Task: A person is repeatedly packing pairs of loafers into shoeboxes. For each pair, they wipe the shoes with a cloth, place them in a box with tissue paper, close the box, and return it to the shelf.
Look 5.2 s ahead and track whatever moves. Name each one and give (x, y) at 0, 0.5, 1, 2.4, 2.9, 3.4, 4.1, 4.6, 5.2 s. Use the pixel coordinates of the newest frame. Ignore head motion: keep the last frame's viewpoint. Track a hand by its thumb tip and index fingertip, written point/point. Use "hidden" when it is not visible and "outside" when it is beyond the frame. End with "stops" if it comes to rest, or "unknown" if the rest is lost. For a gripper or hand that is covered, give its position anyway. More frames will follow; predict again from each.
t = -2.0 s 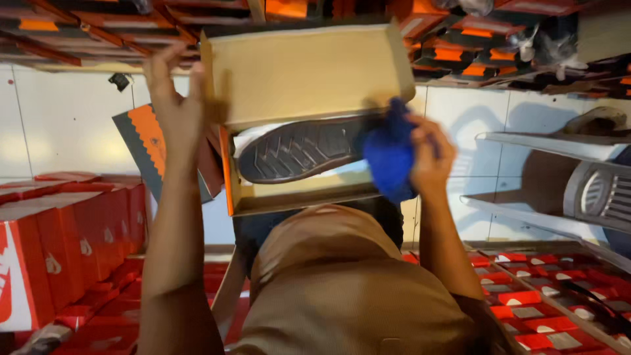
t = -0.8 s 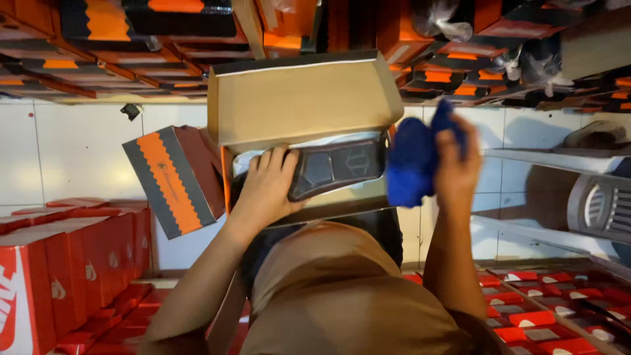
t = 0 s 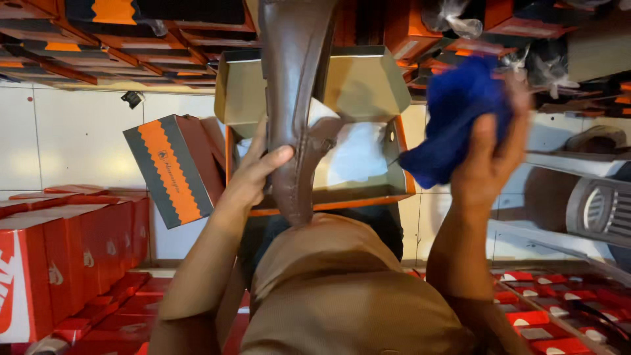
brown leather loafer: (298, 104) (319, 129) (348, 122) (271, 102) (213, 100) (290, 111) (345, 123) (352, 114) (242, 78)
blue cloth: (456, 118) (302, 123) (295, 145) (314, 145) (304, 153) (420, 85) (365, 45) (434, 18) (247, 212)
left hand: (293, 154)/(280, 113) (320, 195)/(313, 151) (326, 210)/(327, 162) (270, 149)/(265, 105) (244, 135)/(166, 89) (196, 145)/(193, 99) (315, 190)/(315, 135) (311, 188)/(304, 128) (231, 144)/(198, 77)
right hand: (483, 123)/(503, 86) (290, 167)/(268, 139) (299, 170)/(276, 161) (329, 168)/(344, 131) (313, 172)/(314, 126) (417, 110)/(437, 68) (376, 91)/(371, 66) (458, 4)/outside (269, 246)/(247, 215)

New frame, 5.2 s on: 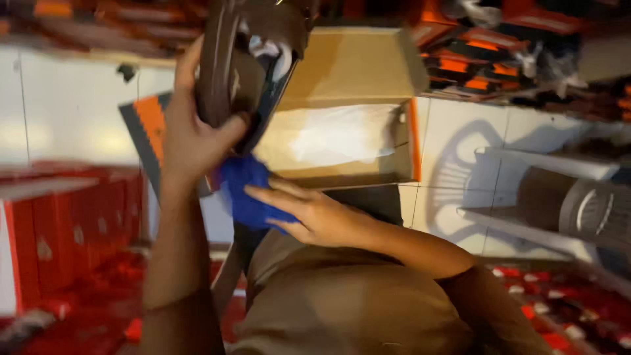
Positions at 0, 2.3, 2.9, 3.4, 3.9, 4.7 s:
brown leather loafer: (254, 49) (166, 140) stops
white tissue paper: (330, 136) (318, 132) (325, 138) (321, 139) (324, 133) (305, 75)
left hand: (239, 120)/(208, 43) (298, 166)/(307, 166) (296, 157)/(298, 152) (298, 165)/(295, 145) (308, 152)/(312, 149) (179, 60)/(178, 63)
right hand: (272, 229)/(252, 196) (484, 161)/(491, 137) (356, 167)/(350, 160) (360, 165)/(357, 140) (351, 165)/(356, 128) (409, 117)/(419, 76)

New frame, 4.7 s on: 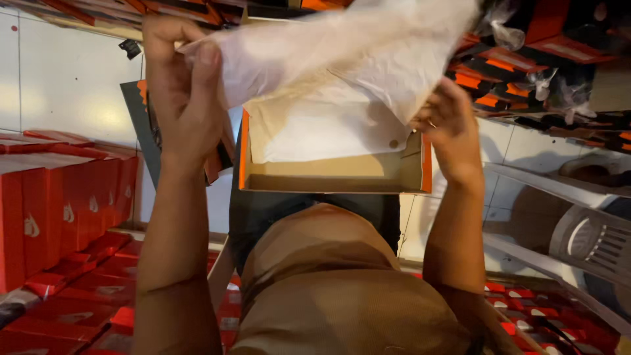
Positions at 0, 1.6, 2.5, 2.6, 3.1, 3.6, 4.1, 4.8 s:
white tissue paper: (335, 79) (338, 103) (323, 186) (320, 183) (319, 173) (323, 190) (319, 197) (305, 180)
small white silica gel packet: hidden hidden (402, 124) (402, 124) hidden hidden hidden (163, 104)
left hand: (206, 51)/(202, 52) (208, 2)/outside (219, 223)/(235, 214) (229, 220)/(245, 212) (309, 260)/(340, 188) (330, 194)/(315, 190) (326, 178)/(323, 177) (165, 104)/(163, 98)
right hand: (427, 129)/(442, 88) (401, 208)/(398, 197) (446, 173)/(416, 150) (444, 139)/(423, 132) (393, 143)/(391, 132) (402, 132)/(401, 141) (386, 131)/(391, 132) (319, 166)/(312, 142)

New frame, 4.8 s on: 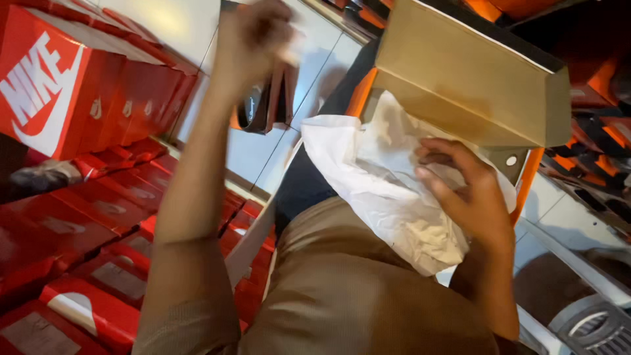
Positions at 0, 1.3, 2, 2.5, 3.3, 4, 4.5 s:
white tissue paper: (399, 182) (397, 196) (462, 190) (628, 245) outside outside outside
left hand: (291, 50)/(293, 43) (389, 109)/(391, 102) (481, 138)/(461, 131) (619, 120)/outside outside (617, 172)/outside outside
right hand: (421, 175)/(423, 149) (389, 207)/(389, 179) (495, 285)/(522, 292) outside outside outside outside

